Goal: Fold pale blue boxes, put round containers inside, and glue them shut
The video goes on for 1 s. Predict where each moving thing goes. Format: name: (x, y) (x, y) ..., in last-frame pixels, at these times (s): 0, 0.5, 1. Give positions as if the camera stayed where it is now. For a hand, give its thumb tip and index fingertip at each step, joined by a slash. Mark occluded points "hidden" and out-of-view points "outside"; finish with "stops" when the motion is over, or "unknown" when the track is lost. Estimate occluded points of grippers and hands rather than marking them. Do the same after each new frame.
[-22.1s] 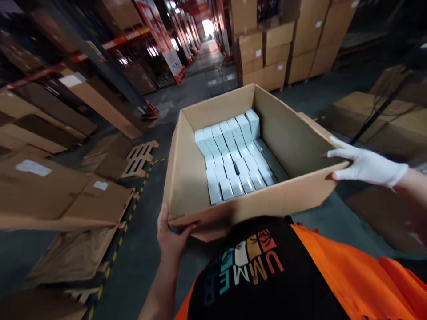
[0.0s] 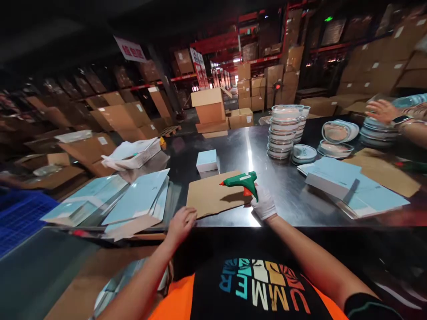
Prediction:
green hot glue gun: (243, 182) (253, 182) (257, 182)
left hand: (198, 215)/(201, 217) (229, 201)/(222, 192) (213, 163)/(211, 157)
right hand: (255, 196)/(253, 185) (260, 193)/(261, 191) (263, 194)/(264, 191)

